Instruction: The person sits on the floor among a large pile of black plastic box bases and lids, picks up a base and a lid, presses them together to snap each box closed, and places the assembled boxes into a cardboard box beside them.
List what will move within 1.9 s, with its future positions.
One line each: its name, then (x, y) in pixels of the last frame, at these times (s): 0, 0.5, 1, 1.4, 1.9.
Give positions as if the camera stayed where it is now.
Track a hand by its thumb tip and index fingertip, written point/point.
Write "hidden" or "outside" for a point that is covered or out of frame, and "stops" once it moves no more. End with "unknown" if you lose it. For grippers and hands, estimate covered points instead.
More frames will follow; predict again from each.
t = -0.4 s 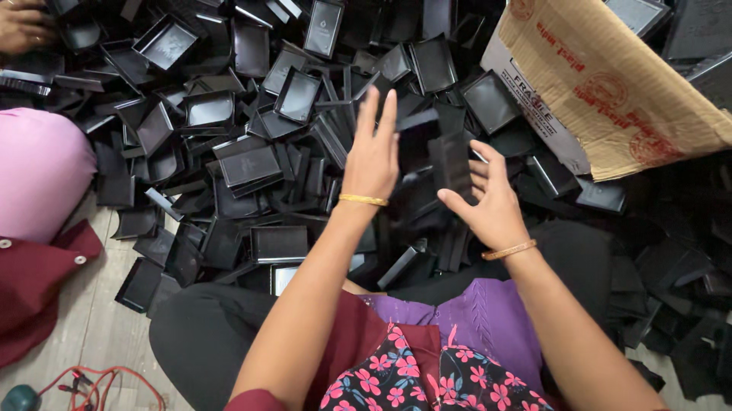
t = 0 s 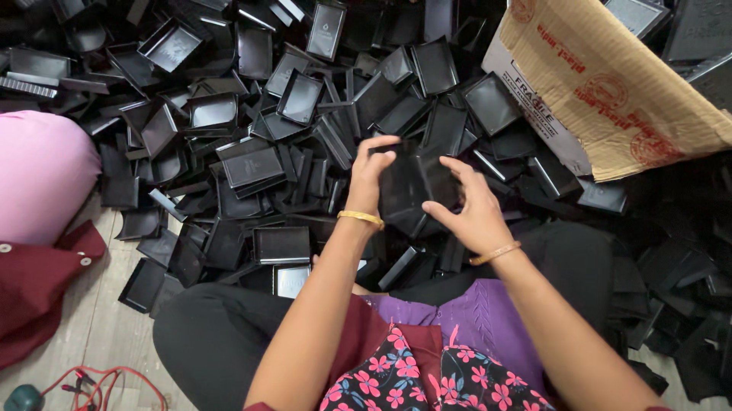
black plastic box base: (400, 186) (397, 182) (401, 201) (598, 49) hidden
black plastic box lid: (438, 183) (412, 182) (406, 193) (598, 43) hidden
left hand: (389, 152)/(392, 137) (371, 139)/(404, 139) (372, 132)/(367, 154) (399, 164)/(392, 166) (382, 180)/(379, 161)
right hand: (430, 208)/(449, 159) (405, 211)/(419, 167) (412, 207)/(415, 185) (592, 94)/(575, 99) (433, 209)/(450, 183)

